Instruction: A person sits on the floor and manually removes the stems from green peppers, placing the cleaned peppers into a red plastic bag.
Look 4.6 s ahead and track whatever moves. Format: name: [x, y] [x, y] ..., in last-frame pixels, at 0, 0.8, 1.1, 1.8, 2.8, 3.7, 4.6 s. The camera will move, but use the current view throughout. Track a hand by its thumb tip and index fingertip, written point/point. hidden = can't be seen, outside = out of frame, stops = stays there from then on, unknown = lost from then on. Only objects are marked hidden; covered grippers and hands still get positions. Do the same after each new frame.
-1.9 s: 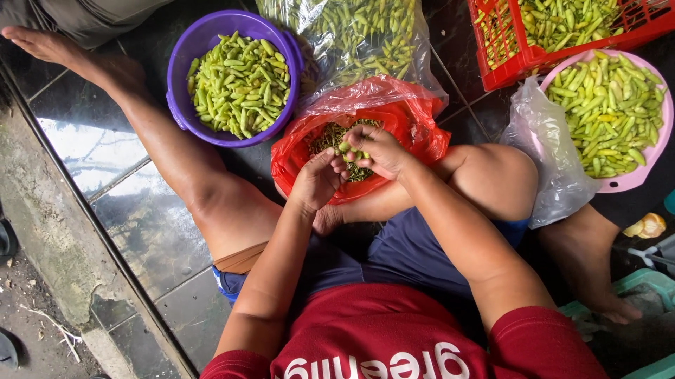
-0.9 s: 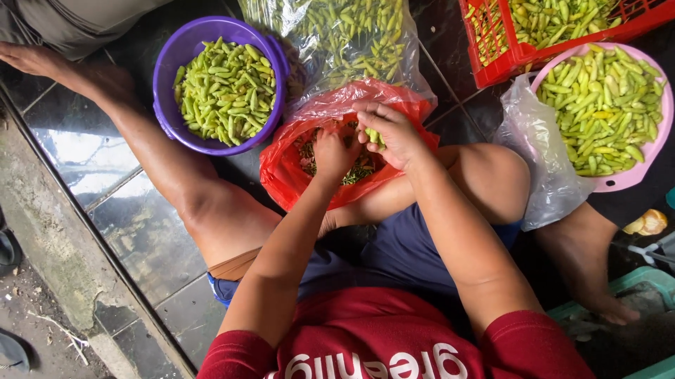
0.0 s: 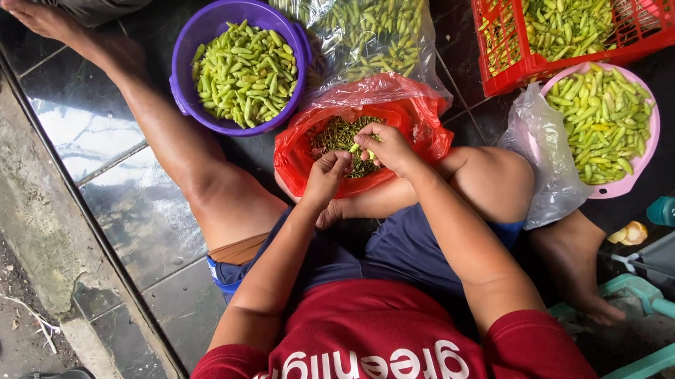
handful of green peppers: [369, 151] [367, 155] [364, 159] [367, 158] [397, 127] [365, 153] [387, 131]
left hand: [347, 154]/[354, 158] [354, 156]/[359, 161] [344, 151]/[348, 155] [344, 152]/[347, 157] [334, 149]/[334, 145] [342, 145]/[337, 143] [344, 151]/[345, 145]
right hand: [358, 137]/[357, 140] [354, 133]/[357, 144] [349, 141]/[349, 142] [350, 135]/[351, 142] [395, 100]/[388, 105] [351, 135]/[351, 134] [380, 108]/[378, 111]

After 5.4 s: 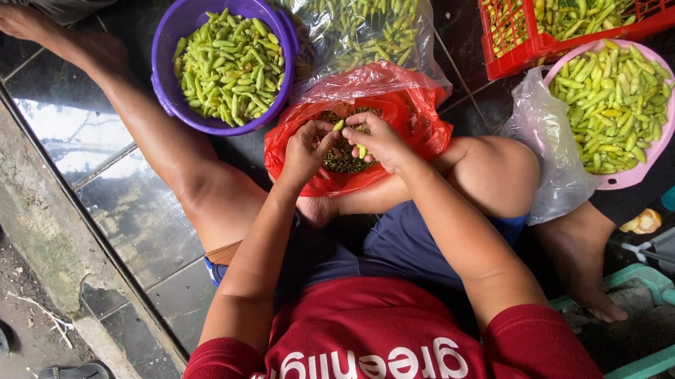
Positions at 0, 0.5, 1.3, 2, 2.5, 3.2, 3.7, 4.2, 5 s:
handful of green peppers: [362, 148] [358, 147] [370, 136] [389, 120] [385, 122] [355, 147] [355, 147] [378, 127] [382, 129]
left hand: [339, 137]/[334, 132] [339, 143]/[340, 145] [340, 146]/[341, 148] [366, 146]/[365, 137] [345, 148]/[348, 139] [331, 133]/[330, 135] [329, 130]/[333, 129] [333, 137]/[334, 134] [357, 144]/[350, 145]
right hand: [345, 128]/[348, 124] [343, 132]/[344, 129] [359, 110]/[359, 122] [388, 92]/[379, 94] [380, 95]/[375, 99] [338, 130]/[342, 127] [340, 128]/[342, 126] [369, 103]/[370, 107] [378, 94]/[377, 111]

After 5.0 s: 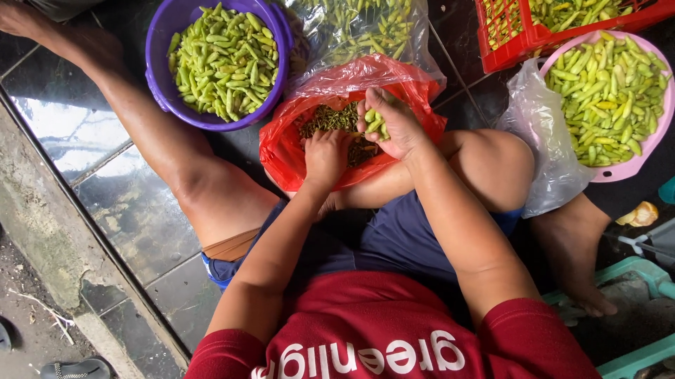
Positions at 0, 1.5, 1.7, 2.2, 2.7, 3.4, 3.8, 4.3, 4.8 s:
handful of green peppers: [376, 123] [378, 121] [386, 115] [370, 129] [353, 143] [358, 142] [260, 75] hidden hidden
left hand: [351, 139]/[344, 140] [343, 144]/[341, 142] [362, 147]/[358, 146] [341, 140]/[338, 144] [331, 151]/[329, 149] [325, 157]/[319, 148] [330, 165]/[325, 152] [251, 83]/[226, 52] [232, 34]/[203, 14]
right hand: [372, 88]/[370, 105] [369, 94]/[367, 100] [382, 90]/[377, 91] [354, 110]/[357, 112] [336, 131]/[339, 132] [344, 117]/[345, 122] [253, 39]/[254, 47] [338, 103]/[333, 91] [337, 136]/[327, 128]

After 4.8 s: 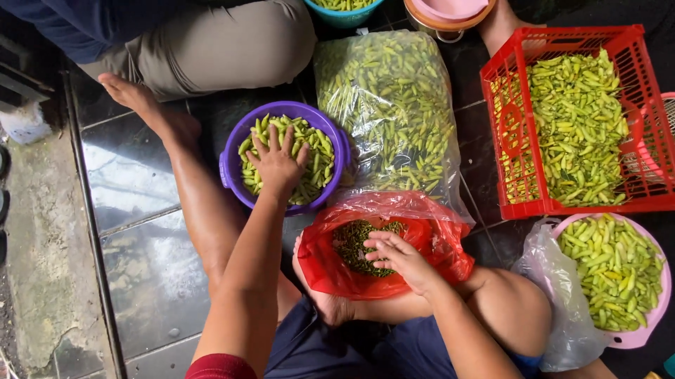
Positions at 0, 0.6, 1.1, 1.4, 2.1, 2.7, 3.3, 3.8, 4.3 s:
left hand: [309, 146]/[290, 127] [322, 174]/[288, 144] [319, 176]/[286, 149] [318, 179]/[285, 151] [316, 185]/[282, 158] [314, 185]/[282, 159] [314, 183]/[282, 158] stops
right hand: [379, 244]/[369, 234] [419, 227]/[441, 207] [420, 208]/[428, 208] [414, 188]/[417, 184] [382, 135]/[404, 111] [372, 158]/[379, 136] [364, 165]/[373, 130] [374, 169]/[371, 134] [377, 164]/[374, 137]

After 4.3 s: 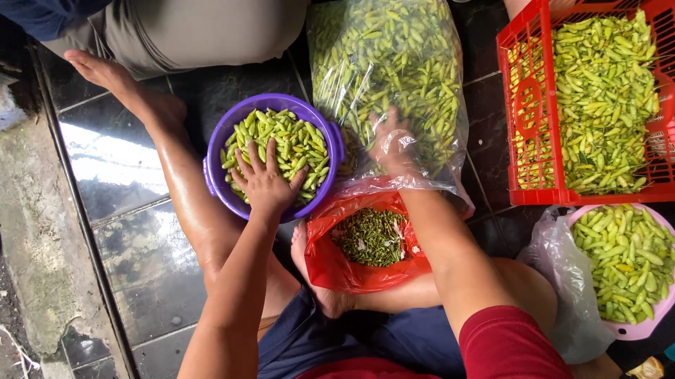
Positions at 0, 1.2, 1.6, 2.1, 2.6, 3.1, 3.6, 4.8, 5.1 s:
handful of green peppers with stems: hidden [421, 165] [415, 210] [380, 247] [367, 242] [373, 237] [373, 237] [373, 237] hidden
handful of green peppers with stems: hidden hidden hidden hidden hidden hidden hidden [415, 185] [400, 236]
right hand: [376, 147]/[373, 116] [424, 141]/[430, 148] [406, 180]/[406, 182] [365, 263]/[371, 235] [367, 258]/[361, 227] [393, 217]/[398, 232] [370, 179]/[384, 132] [419, 171]/[424, 163] [389, 241]/[399, 210]

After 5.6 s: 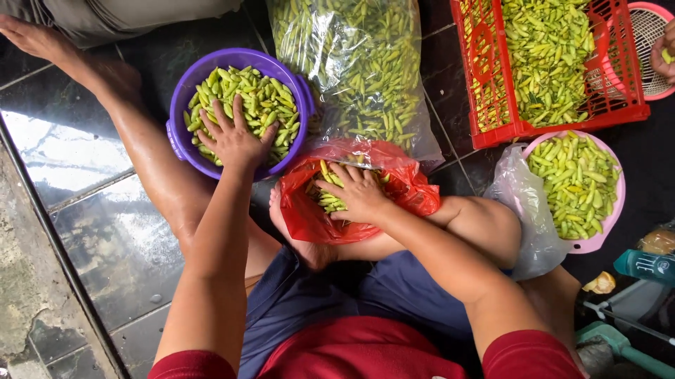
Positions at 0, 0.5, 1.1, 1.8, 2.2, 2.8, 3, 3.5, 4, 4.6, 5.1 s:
handful of green peppers with stems: [335, 189] [353, 184] [353, 184] hidden hidden hidden hidden hidden hidden hidden hidden
single green pepper: hidden hidden hidden hidden hidden [345, 180] [344, 177] [348, 184] [344, 183] [346, 179] [373, 163]
red plastic bag: [356, 193] [356, 193] [357, 180] [358, 183] [357, 176] stops
left hand: [276, 126]/[237, 97] [269, 147]/[254, 124] [323, 191]/[320, 163] [359, 199]/[356, 176] [339, 194]/[334, 167] [332, 181]/[333, 169] [338, 184]/[335, 169] [334, 186]/[331, 174] [333, 188]/[328, 172] [327, 187]/[325, 175] [327, 197]/[334, 190]
right hand: [332, 214]/[318, 181] [370, 164]/[370, 138] [378, 146]/[390, 155] [355, 178]/[354, 160] [370, 166]/[377, 134] [349, 195]/[344, 172] [349, 186]/[347, 177] [351, 185]/[348, 179] [352, 181]/[350, 178] [355, 175]/[352, 172] [383, 151]/[383, 153]

